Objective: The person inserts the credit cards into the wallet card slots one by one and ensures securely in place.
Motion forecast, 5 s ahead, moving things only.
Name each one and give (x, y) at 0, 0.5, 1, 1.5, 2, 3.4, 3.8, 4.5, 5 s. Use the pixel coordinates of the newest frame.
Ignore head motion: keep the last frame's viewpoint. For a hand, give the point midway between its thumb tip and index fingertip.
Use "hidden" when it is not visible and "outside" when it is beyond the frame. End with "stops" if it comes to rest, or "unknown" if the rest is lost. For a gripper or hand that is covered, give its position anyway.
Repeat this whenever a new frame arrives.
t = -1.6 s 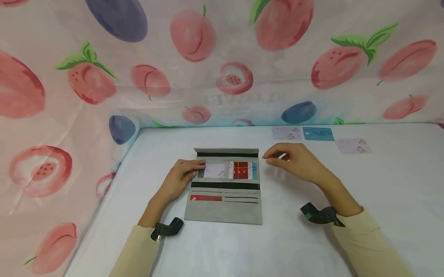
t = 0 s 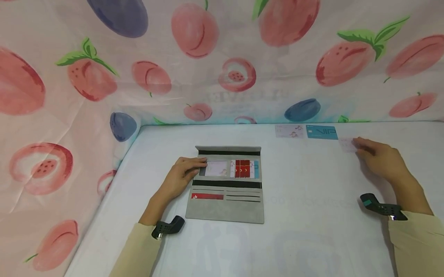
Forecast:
pale pink floral card: (355, 145) (356, 145) (355, 145) (357, 145) (358, 145) (332, 140) (313, 145) (288, 156) (271, 163)
right hand: (357, 144) (362, 144) (362, 145) (364, 146) (367, 147) (341, 139) (321, 142) (296, 151) (280, 159)

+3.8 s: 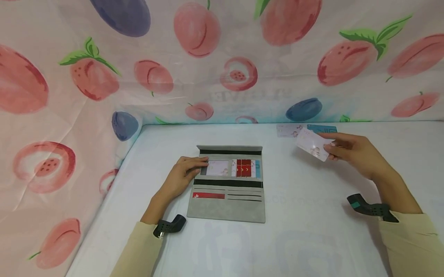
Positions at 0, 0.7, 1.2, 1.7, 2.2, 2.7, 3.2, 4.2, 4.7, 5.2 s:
pale pink floral card: (315, 144) (290, 155) (272, 162) (257, 172) (248, 183) (246, 188) (245, 191) (244, 194) stops
right hand: (323, 142) (297, 151) (282, 158) (267, 168) (258, 179) (254, 184) (253, 185) (252, 191) (252, 195) (252, 196)

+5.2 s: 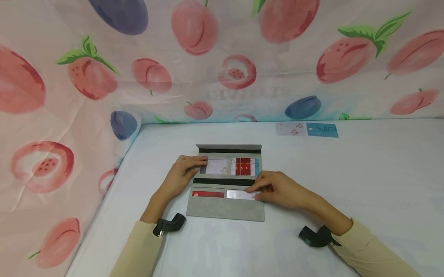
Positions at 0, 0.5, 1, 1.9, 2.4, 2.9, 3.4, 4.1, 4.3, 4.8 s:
right hand: (251, 194) (254, 194) (254, 195) (253, 197) (252, 199) (251, 204) (249, 211) (249, 208) stops

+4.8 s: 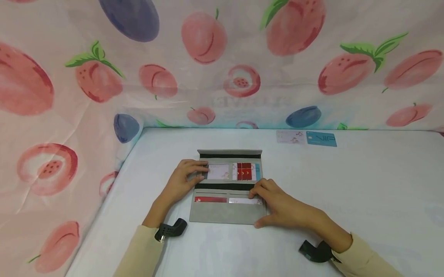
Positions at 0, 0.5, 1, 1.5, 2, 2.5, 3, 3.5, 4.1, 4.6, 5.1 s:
pale pink floral card: (291, 137) (291, 137) (291, 137) (290, 136) (291, 136) (291, 137) (295, 137) (284, 136) (257, 152) (233, 165) (219, 172)
right hand: (252, 212) (262, 191) (291, 146) (298, 137) (298, 136) (298, 137) (303, 134) (291, 135) (266, 151) (243, 162) (230, 169)

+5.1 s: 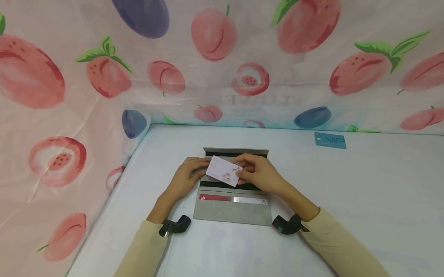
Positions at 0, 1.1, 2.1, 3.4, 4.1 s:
pale pink floral card: (224, 171) (218, 178) (217, 182) stops
right hand: (235, 169) (229, 175) (227, 180) stops

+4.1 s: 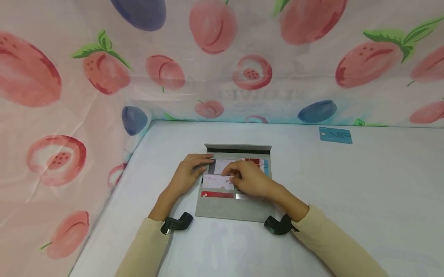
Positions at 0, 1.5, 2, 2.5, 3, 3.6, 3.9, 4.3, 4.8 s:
right hand: (228, 178) (228, 181) (227, 183) (226, 185) (227, 183) (227, 184) (227, 184) (246, 164) (301, 135)

